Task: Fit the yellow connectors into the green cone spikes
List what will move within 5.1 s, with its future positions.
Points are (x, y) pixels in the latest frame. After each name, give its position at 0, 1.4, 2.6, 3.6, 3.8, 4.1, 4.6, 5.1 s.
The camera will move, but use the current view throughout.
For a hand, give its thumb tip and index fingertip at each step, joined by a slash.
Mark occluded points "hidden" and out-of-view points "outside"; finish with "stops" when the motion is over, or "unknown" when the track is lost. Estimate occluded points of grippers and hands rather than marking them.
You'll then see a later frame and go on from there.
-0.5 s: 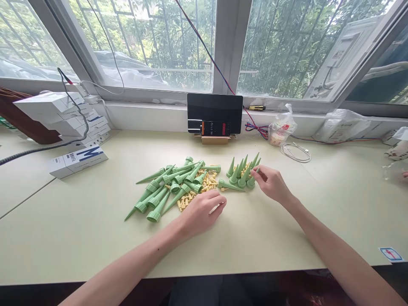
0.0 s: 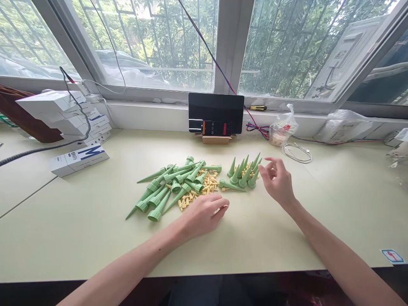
green cone spike: (229, 185) (227, 187) (223, 195) (206, 172) (208, 173) (208, 172) (209, 173) (212, 176)
left hand: (225, 207)/(228, 211) (225, 210)/(228, 216) (219, 185)/(217, 191) (202, 172)/(199, 174) (204, 173)/(201, 175) (204, 172)/(201, 175) (206, 173)/(203, 176) (211, 176)/(210, 176)
right hand: (260, 168)/(263, 162) (234, 192)/(226, 186) (236, 196)/(223, 193) (210, 211)/(211, 213) (215, 207)/(216, 211) (220, 191)/(218, 193) (223, 188)/(216, 182) (225, 190)/(218, 186)

